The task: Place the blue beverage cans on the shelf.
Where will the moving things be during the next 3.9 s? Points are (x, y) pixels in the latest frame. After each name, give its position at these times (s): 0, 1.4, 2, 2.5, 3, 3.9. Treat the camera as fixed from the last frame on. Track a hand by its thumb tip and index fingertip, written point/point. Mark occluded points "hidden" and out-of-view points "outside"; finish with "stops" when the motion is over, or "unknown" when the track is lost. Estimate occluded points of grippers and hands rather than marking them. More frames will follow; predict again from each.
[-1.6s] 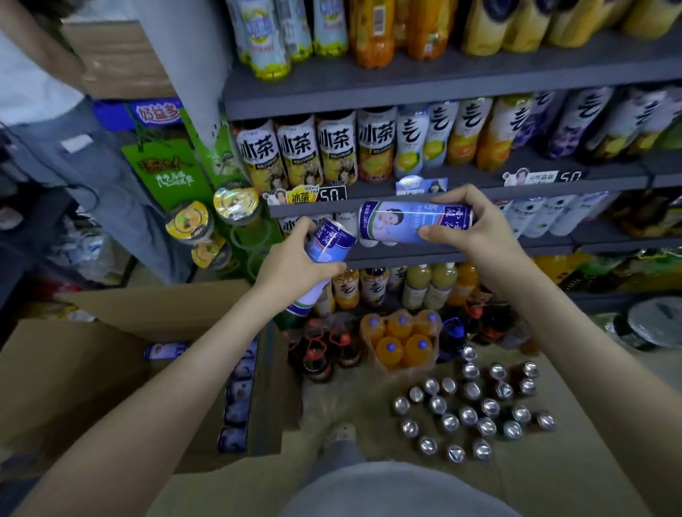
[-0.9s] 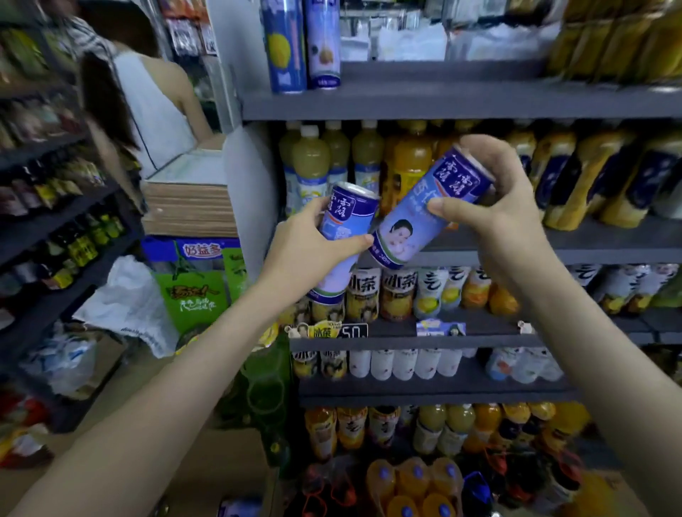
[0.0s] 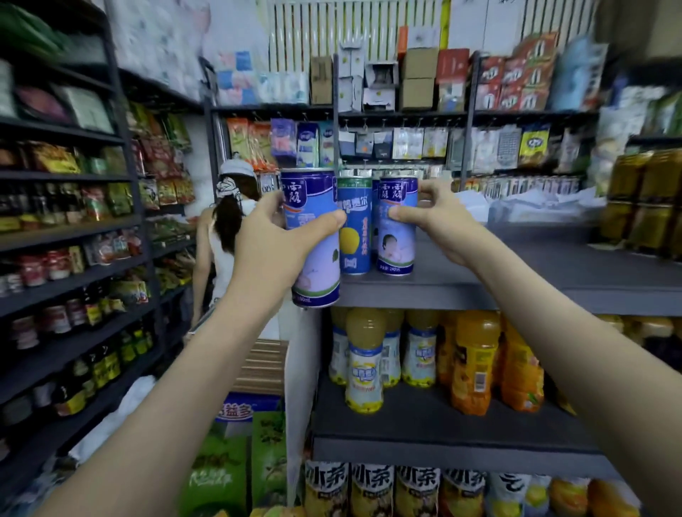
blue almond drink can: (312, 238) (452, 211) (418, 215) (399, 215) (407, 211) (407, 211)
left hand: (342, 219)/(317, 200) (433, 198)/(432, 164) (415, 207)/(432, 169) (422, 200)/(437, 166) (419, 200)/(423, 159) (393, 201)/(397, 168)
right hand: (388, 213)/(405, 192) (453, 225)/(445, 212) (411, 231)/(423, 173) (401, 231)/(405, 186) (435, 223)/(432, 182) (451, 223)/(448, 166)

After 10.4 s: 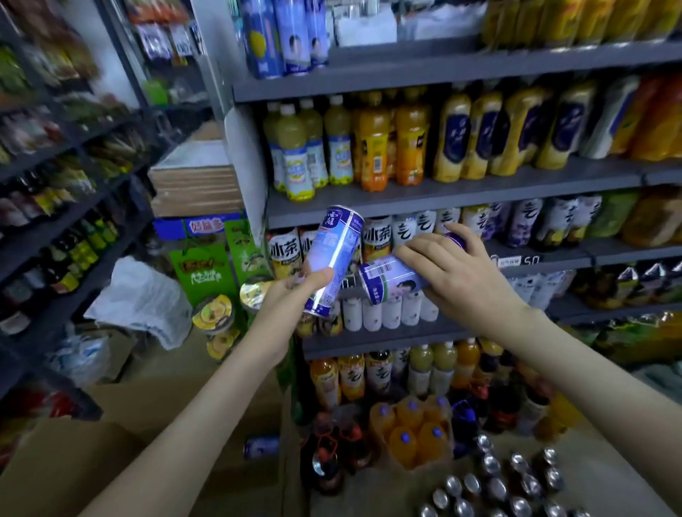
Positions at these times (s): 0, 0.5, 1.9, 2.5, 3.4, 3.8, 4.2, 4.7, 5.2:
blue almond drink can: (332, 261) (287, 110) outside outside outside outside (326, 29) (318, 32) (315, 24)
blue almond drink can: (410, 270) (403, 64) (344, 30) (322, 34) outside outside outside hidden hidden
left hand: (339, 275)/(333, 281) (304, 119)/(300, 126) outside outside outside outside (296, 7)/outside (295, 11)/outside (292, 14)/outside
right hand: (431, 275)/(404, 246) (419, 82)/(392, 36) (352, 33)/outside (318, 44)/outside outside outside (321, 23)/outside (324, 32)/outside (332, 35)/outside

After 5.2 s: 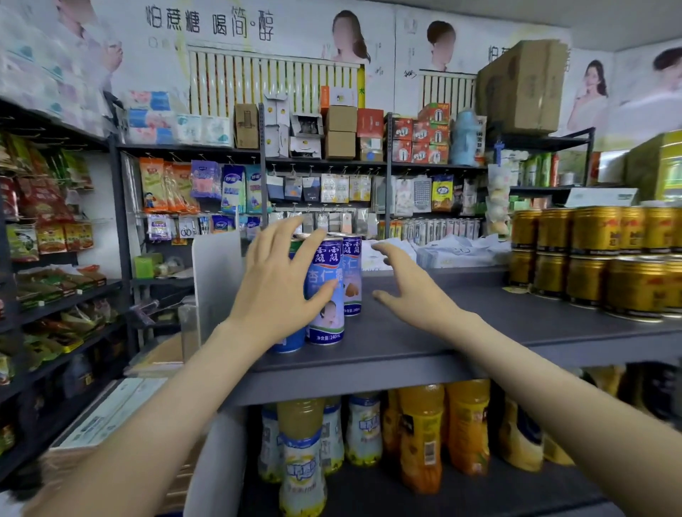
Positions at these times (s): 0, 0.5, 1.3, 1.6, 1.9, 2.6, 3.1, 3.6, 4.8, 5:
left hand: (330, 277)/(315, 235) (330, 328)/(318, 272) unknown
right hand: (373, 289)/(373, 243) (394, 348)/(389, 301) unknown

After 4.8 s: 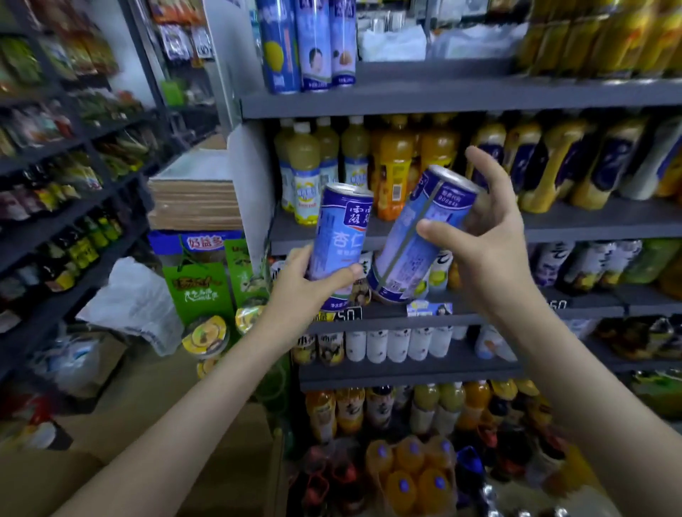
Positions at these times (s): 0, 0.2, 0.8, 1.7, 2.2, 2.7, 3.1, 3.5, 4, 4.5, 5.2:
blue almond drink can: (339, 245) (326, 173) (282, 35) (268, 2) (280, 35) (304, 27) (372, 29) (368, 46) (350, 45) (350, 45) (348, 38)
blue almond drink can: (422, 235) (407, 133) (379, 29) (360, 43) (347, 44) (338, 20) (338, 20) (338, 20) hidden hidden hidden
left hand: (371, 268)/(355, 246) (346, 191)/(338, 171) (305, 49)/(295, 32) (293, 13)/(295, 8) (305, 50)/(303, 38) (328, 45)/(320, 29) (363, 8)/outside (333, 3)/outside (329, 5)/outside (298, 60)/(260, 4) (286, 63)/(256, 1)
right hand: (417, 223)/(461, 154) (401, 110)/(444, 48) (375, 6)/outside (359, 48)/(368, 7) (352, 51)/(345, 37) outside (356, 27)/(368, 5) (357, 56)/(360, 32) (337, 56)/(347, 29) (334, 64)/(349, 44) (338, 71)/(361, 25)

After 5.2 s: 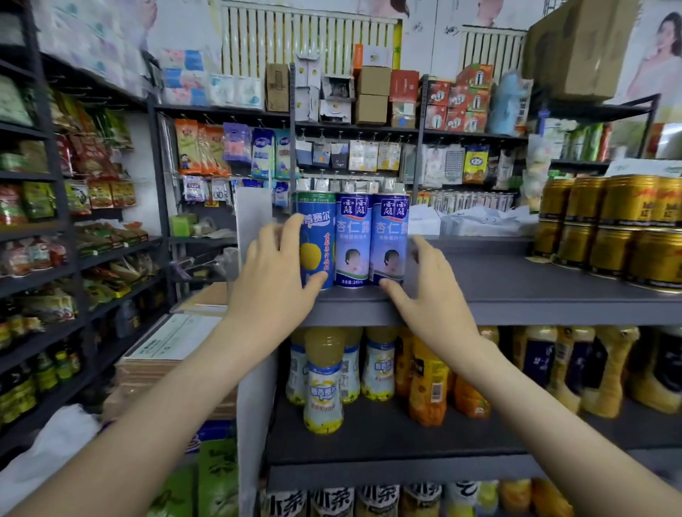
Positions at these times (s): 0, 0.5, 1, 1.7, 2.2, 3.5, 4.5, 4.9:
left hand: (324, 269)/(299, 210) outside outside unknown
right hand: (382, 277)/(408, 234) outside/(340, 485) outside outside outside outside outside outside

